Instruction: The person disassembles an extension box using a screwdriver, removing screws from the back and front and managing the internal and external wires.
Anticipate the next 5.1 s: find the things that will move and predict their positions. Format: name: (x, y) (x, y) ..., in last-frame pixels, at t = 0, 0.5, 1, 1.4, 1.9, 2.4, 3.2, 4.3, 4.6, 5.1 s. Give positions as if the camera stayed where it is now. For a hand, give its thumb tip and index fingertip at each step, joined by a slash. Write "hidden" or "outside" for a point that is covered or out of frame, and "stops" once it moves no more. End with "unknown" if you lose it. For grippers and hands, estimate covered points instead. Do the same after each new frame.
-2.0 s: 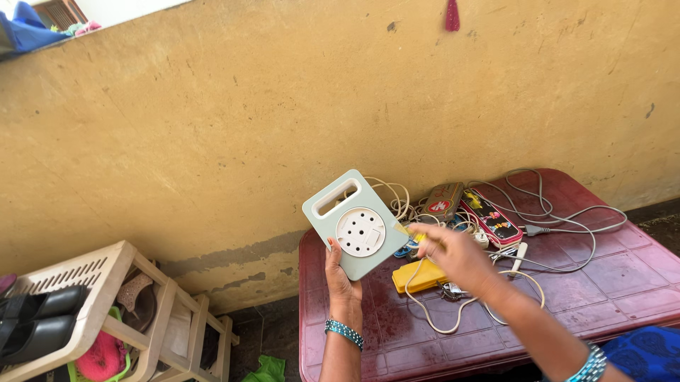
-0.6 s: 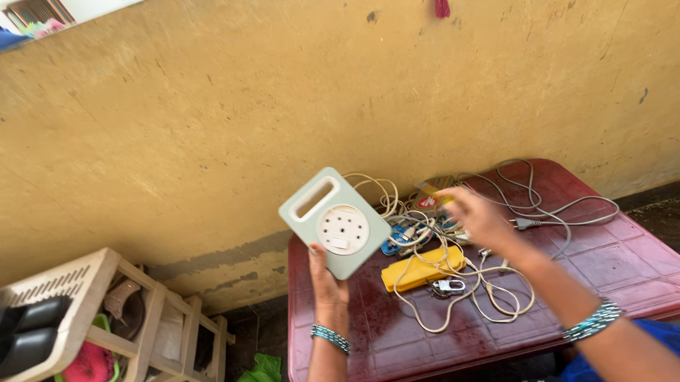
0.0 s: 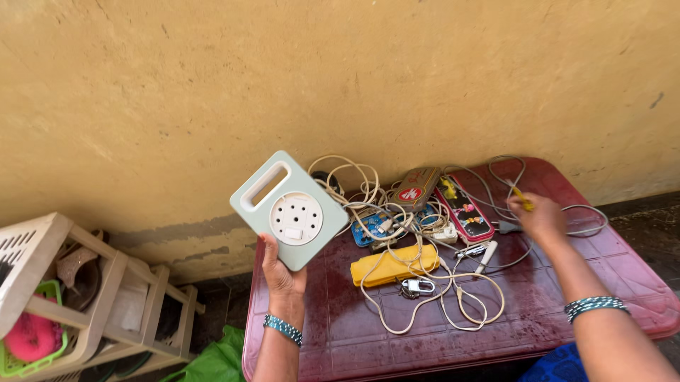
pale green extension box: (289, 210) (299, 216) (311, 220) (343, 218) (380, 217) (391, 220) (368, 217) (379, 226) (381, 224) (342, 176)
yellow screwdriver: (522, 197) (449, 227) (500, 192) (420, 210) (419, 226) (420, 218) (397, 251) (388, 258) (389, 254) (422, 212)
left hand: (263, 233)/(275, 215) (266, 234)/(281, 218) (286, 237)/(289, 218) (322, 240)/(317, 220) (361, 225)/(355, 214) (398, 235)/(368, 221) (341, 229)/(343, 216) (358, 241)/(350, 229) (367, 242)/(354, 228) (320, 195)/(312, 180)
right hand: (509, 205)/(512, 199) (435, 239)/(434, 240) (496, 211)/(504, 188) (441, 231)/(421, 208) (435, 244)/(424, 223) (435, 242)/(425, 220) (417, 267)/(401, 249) (409, 276)/(392, 257) (407, 272)/(394, 252) (437, 234)/(431, 210)

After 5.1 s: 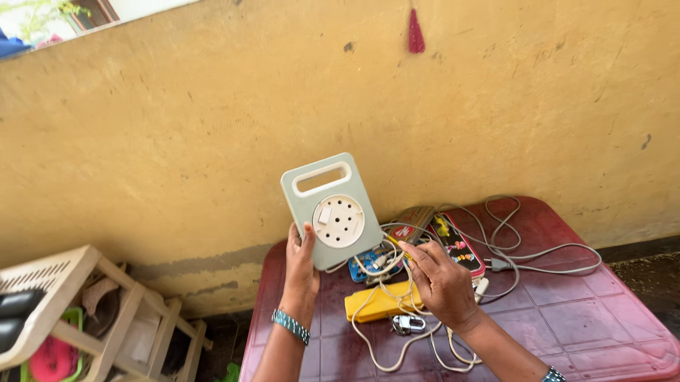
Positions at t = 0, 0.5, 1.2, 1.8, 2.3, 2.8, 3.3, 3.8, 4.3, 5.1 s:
pale green extension box: (331, 211) (355, 241) (374, 247) (374, 242) (363, 242) (353, 247) (362, 257) (375, 258) (344, 241) (365, 244)
yellow screwdriver: (396, 244) (393, 250) (379, 280) (383, 273) (422, 245) (393, 274) (387, 290) (372, 284) (438, 241) (369, 277)
left hand: (309, 228)/(307, 215) (331, 251)/(332, 240) (346, 259)/(352, 248) (362, 259)/(353, 247) (338, 254)/(339, 247) (324, 252)/(330, 241) (334, 262)/(335, 247) (345, 261)/(352, 253) (322, 257)/(330, 246) (343, 261)/(345, 248)
right hand: (412, 264)/(404, 242) (414, 271)/(400, 250) (393, 298)/(377, 277) (403, 296)/(378, 269) (420, 252)/(416, 231) (412, 281)/(398, 270) (411, 295)/(393, 288) (384, 296)/(378, 282) (433, 253)/(432, 228) (387, 302)/(372, 275)

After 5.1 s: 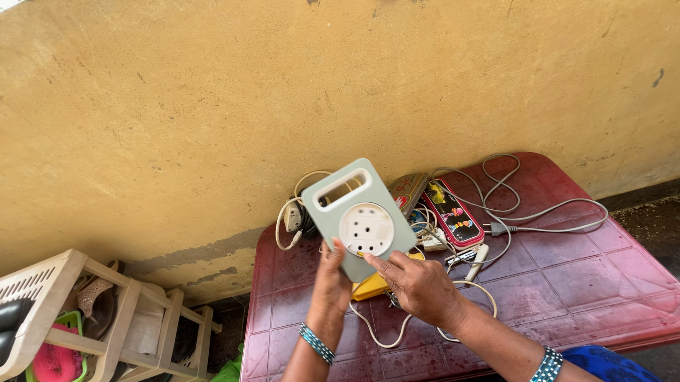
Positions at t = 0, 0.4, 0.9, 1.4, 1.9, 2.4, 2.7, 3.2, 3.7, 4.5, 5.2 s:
pale green extension box: (359, 220) (371, 228) (338, 222) (348, 229) (359, 233) (349, 222) (300, 216) (317, 217) (350, 226) stops
yellow screwdriver: (364, 256) (394, 236) (381, 246) (383, 260) (369, 266) (391, 248) (462, 189) (447, 190) (367, 256) (366, 255) (375, 251)
left hand: (337, 241)/(339, 226) (356, 248)/(351, 232) (305, 235)/(315, 221) (315, 237)/(324, 224) (326, 239)/(336, 229) (321, 236)/(332, 222) (275, 234)/(285, 219) (283, 234)/(297, 221) (319, 235)/(329, 226) (343, 238)/(332, 228) (317, 234)/(324, 225)
right hand: (386, 279)/(367, 253) (397, 246)/(389, 225) (400, 256)/(386, 244) (403, 267)/(387, 257) (390, 273)/(373, 261) (391, 258)/(385, 241) (457, 200)/(460, 180) (443, 202)/(443, 202) (395, 271)/(373, 250) (391, 281)/(369, 256) (390, 268)/(379, 246)

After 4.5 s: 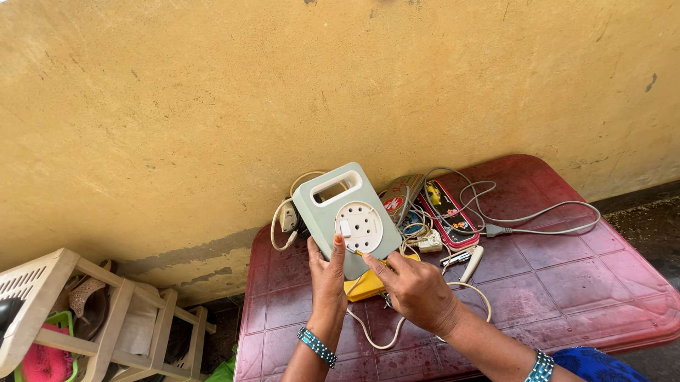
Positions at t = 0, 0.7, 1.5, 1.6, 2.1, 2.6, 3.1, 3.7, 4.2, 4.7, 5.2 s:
pale green extension box: (347, 221) (344, 223) (359, 236) (366, 238) (373, 242) (361, 231) (370, 233) (355, 227) (350, 232) stops
yellow screwdriver: (363, 254) (373, 250) (400, 244) (404, 246) (420, 252) (367, 259) (379, 261) (409, 228) (383, 260) (385, 264) (380, 269)
left hand: (340, 236)/(329, 227) (314, 232)/(321, 223) (350, 251)/(331, 228) (359, 255)/(337, 231) (355, 255)/(348, 235) (328, 236)/(340, 229) (353, 239)/(347, 232) (329, 236)/(331, 225) (321, 239)/(320, 223) (326, 242)/(327, 228) (320, 242)/(326, 227)
right hand: (387, 279)/(366, 255) (387, 267)/(376, 244) (421, 247)/(401, 239) (422, 246)/(405, 241) (427, 259)/(411, 246) (385, 277)/(371, 257) (397, 284)/(368, 255) (412, 239)/(405, 218) (411, 259)/(392, 253) (413, 265)/(392, 260) (398, 272)/(385, 266)

